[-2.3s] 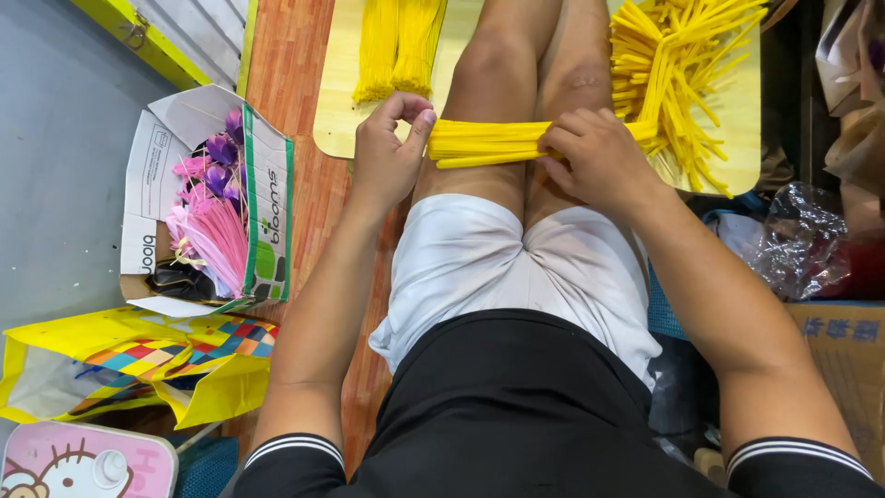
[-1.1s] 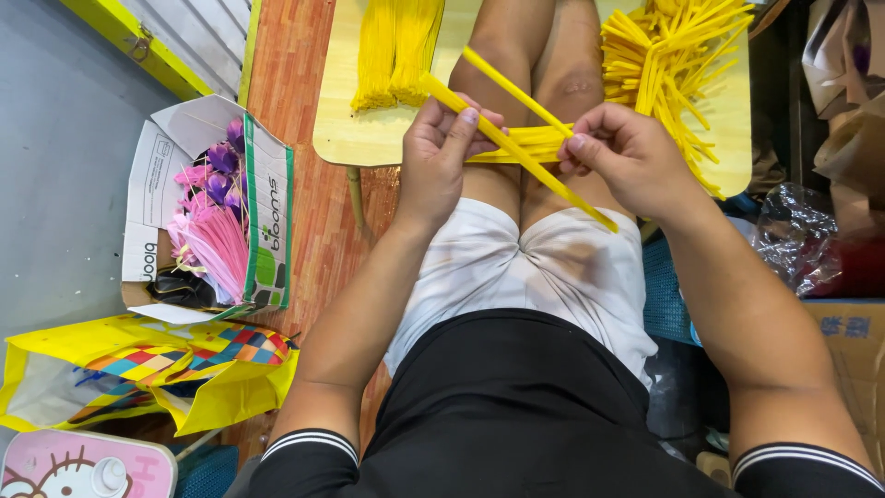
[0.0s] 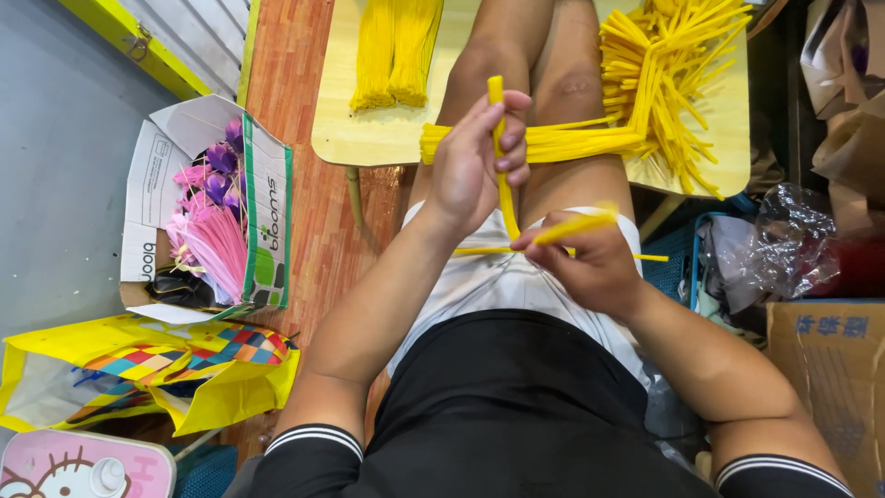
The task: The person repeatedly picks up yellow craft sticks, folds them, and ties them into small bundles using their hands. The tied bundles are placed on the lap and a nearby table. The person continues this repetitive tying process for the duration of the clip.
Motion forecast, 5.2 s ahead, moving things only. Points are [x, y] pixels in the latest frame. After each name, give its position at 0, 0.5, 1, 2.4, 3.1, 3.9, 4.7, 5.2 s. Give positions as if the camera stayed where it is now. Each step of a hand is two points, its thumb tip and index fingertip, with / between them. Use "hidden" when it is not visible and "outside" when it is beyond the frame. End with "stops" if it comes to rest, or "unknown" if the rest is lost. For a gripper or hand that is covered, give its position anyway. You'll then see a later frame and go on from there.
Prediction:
small bunch of yellow pipe cleaners: [512, 228] [539, 180] [515, 174] [548, 174] [536, 169] [529, 178] [535, 150] [557, 158]
single yellow pipe cleaner: [556, 253] [556, 253] [556, 253] [556, 253] [556, 253] [556, 253] [557, 248] [686, 321]
left hand: [500, 109]/[525, 100] [539, 136]/[579, 149] [516, 115]/[535, 131] [550, 149]/[573, 158] [546, 128]/[568, 150] [544, 158]/[558, 149] [536, 146]/[552, 157] [559, 152]/[579, 170]
right hand: [528, 250]/[516, 250] [518, 205]/[518, 224] [517, 227]/[510, 202] [541, 200]/[535, 201] [535, 188]/[540, 164] [530, 205]/[533, 198] [640, 244]/[639, 254] [726, 149]/[723, 163]

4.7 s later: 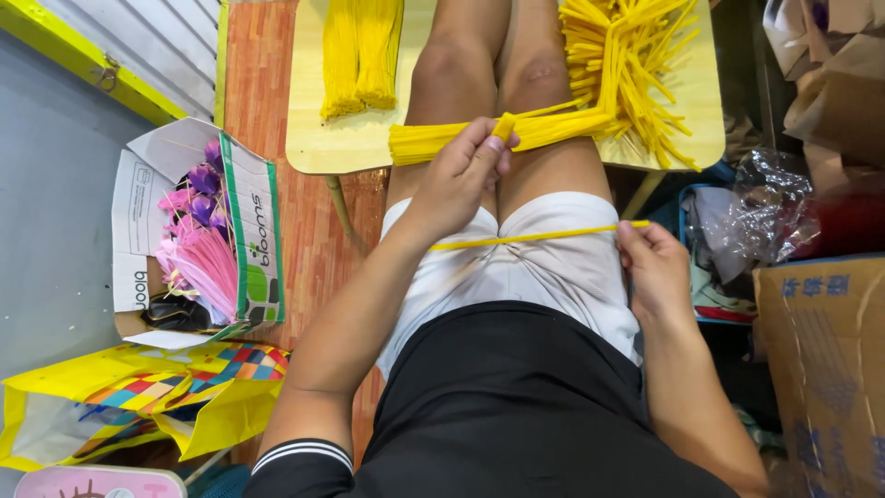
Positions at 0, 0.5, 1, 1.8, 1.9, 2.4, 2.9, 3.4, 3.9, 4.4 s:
small bunch of yellow pipe cleaners: [499, 141] [516, 148] [523, 154] [527, 176] [523, 174] [528, 187] [502, 166] [436, 167] [500, 200] [529, 204]
single yellow pipe cleaner: [539, 237] [656, 298] [598, 230] [619, 273] [623, 279] [602, 216] [596, 211] [595, 196] [541, 257] [606, 154]
left hand: [499, 138]/[517, 147] [516, 141]/[540, 157] [522, 147]/[544, 159] [532, 168]/[559, 163] [527, 167]/[555, 165] [540, 180]/[551, 202] [515, 161]/[529, 142] [470, 148]/[480, 152] [533, 200]/[542, 197] [549, 198]/[554, 198]
right hand: [620, 224]/[621, 234] [680, 122]/[678, 136] [561, 169]/[567, 171] [574, 178]/[574, 190] [570, 184]/[572, 195] [563, 177]/[570, 181] [563, 193]/[585, 163] [780, 166]/[756, 162] [517, 192]/[513, 168] [699, 95]/[667, 100]

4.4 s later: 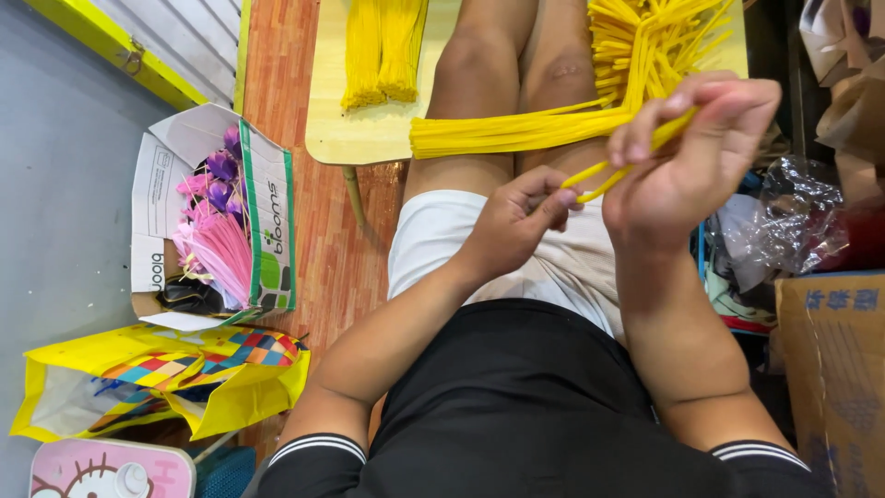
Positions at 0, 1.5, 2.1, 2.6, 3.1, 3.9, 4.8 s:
small bunch of yellow pipe cleaners: [550, 203] [534, 184] [525, 216] [527, 212] [533, 210] [707, 20] hidden
single yellow pipe cleaner: [636, 155] [613, 177] [572, 258] [572, 178] [562, 187] hidden hidden
left hand: [571, 197]/[577, 198] [539, 190]/[543, 178] [532, 220]/[531, 228] [532, 214]/[516, 219] [516, 205]/[529, 205] [485, 147]/[488, 139] [429, 119]/[431, 121]
right hand: [739, 97]/[704, 102] [553, 180]/[547, 203] [550, 216]/[559, 191] [536, 204]/[536, 204] [542, 210]/[541, 205] outside [523, 149]/[526, 141]

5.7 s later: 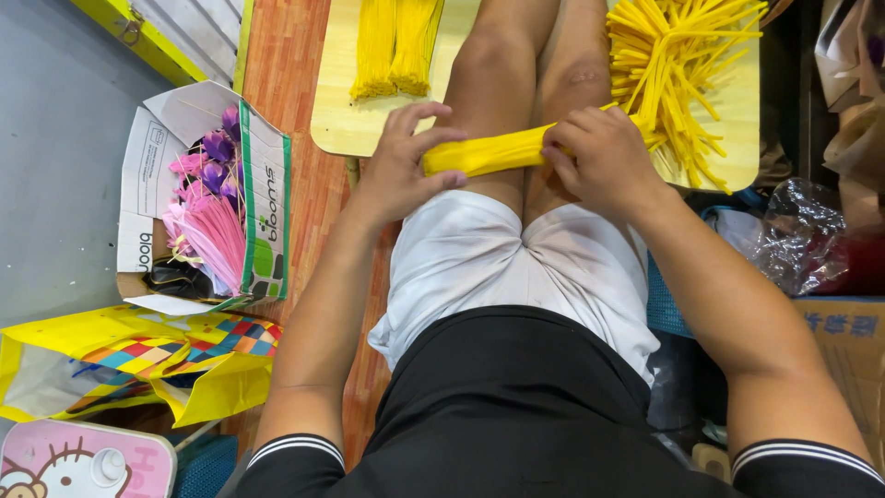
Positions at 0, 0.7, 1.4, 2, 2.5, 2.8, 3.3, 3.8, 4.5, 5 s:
large bundle of straight yellow pipe cleaners: [530, 147] [534, 156] [539, 163] stops
small bunch of yellow pipe cleaners: hidden [527, 152] [592, 83] [530, 163] [546, 182] [557, 163] [538, 169] [538, 165] [551, 210] [578, 185]
left hand: [465, 181]/[463, 140] [456, 166]/[458, 159] [482, 126]/[449, 78] [474, 44]/[496, 60] [538, 97]/[557, 122] [555, 109]/[592, 120] [542, 111]/[545, 143] [549, 114]/[544, 142] [567, 143]/[559, 167] [581, 175]/[607, 183]
right hand: [549, 150]/[551, 143] [538, 147]/[538, 138] [603, 94]/[606, 90] [548, 205]/[542, 206] [548, 200]/[540, 221] [553, 189]/[545, 226] [543, 211]/[534, 206] [535, 229]/[526, 229] [566, 221]/[537, 223] [561, 208]/[552, 211]

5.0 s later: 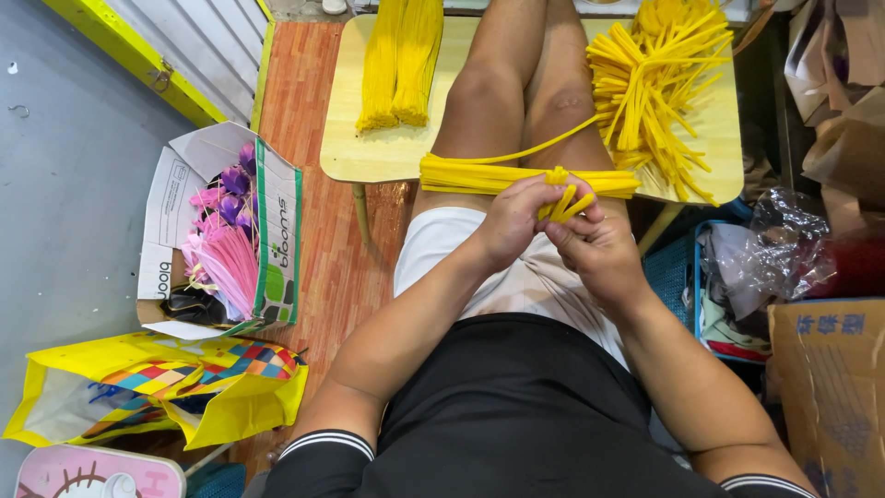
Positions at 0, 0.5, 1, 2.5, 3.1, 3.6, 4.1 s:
small bunch of yellow pipe cleaners: [563, 201] [542, 203] [536, 206] [501, 169] [493, 169] [508, 177] [513, 183]
single yellow pipe cleaner: [528, 152] [528, 152] [528, 152] [543, 155] [586, 209] [561, 225] [567, 224]
left hand: [564, 190]/[588, 197] [545, 186]/[549, 202] [542, 184]/[543, 198] [497, 175]/[519, 159] [492, 166]/[520, 179] [505, 178]/[535, 176] [510, 181]/[534, 196]
right hand: [550, 222]/[542, 225] [541, 227]/[540, 233] [542, 224]/[534, 228] [585, 119]/[588, 141] [563, 183]/[558, 162] [533, 190]/[537, 184] [534, 194]/[532, 193]

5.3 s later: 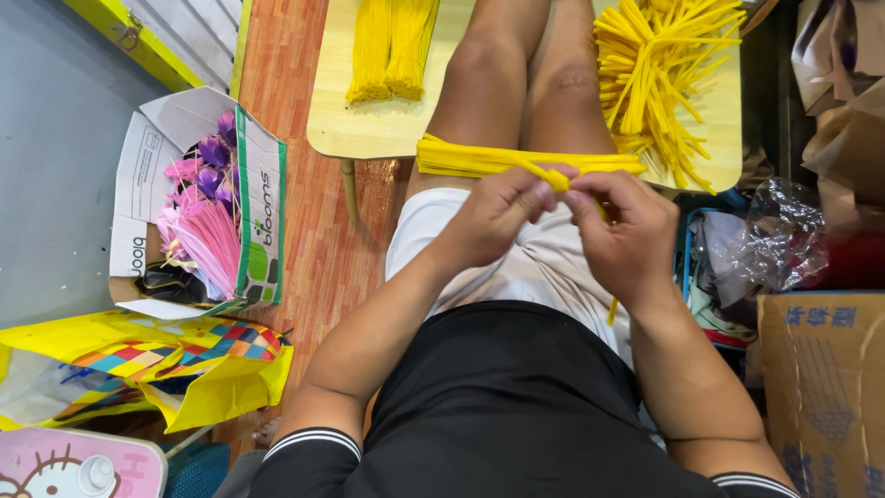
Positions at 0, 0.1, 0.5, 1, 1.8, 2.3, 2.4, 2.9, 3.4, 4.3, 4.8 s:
small bunch of yellow pipe cleaners: [545, 185] [546, 186] [462, 156] [532, 201] [563, 205] [518, 207] [523, 203] [547, 189] [559, 252] [564, 221] [553, 211]
single yellow pipe cleaner: [603, 216] [599, 213] [574, 180] [569, 260] [652, 159] [586, 168] [604, 157] [619, 173] [644, 313] [604, 197] [598, 187]
left hand: [546, 177]/[555, 202] [548, 182]/[567, 184] [478, 136]/[494, 143] [555, 205]/[557, 216] [579, 205]/[567, 220] [527, 206]/[519, 217] [529, 203]/[523, 213] [548, 189]/[545, 183] [561, 255]/[561, 249] [566, 223]/[555, 233] [557, 206]/[551, 222]
right hand: [569, 184]/[573, 184] [562, 189]/[579, 175] [670, 211]/[677, 207] [552, 181]/[548, 170] [740, 102]/[725, 110] [634, 160]/[647, 133] [553, 188]/[548, 186] [571, 181]/[546, 206] [570, 252]/[564, 250] [566, 218]/[572, 222] [559, 205]/[563, 206]

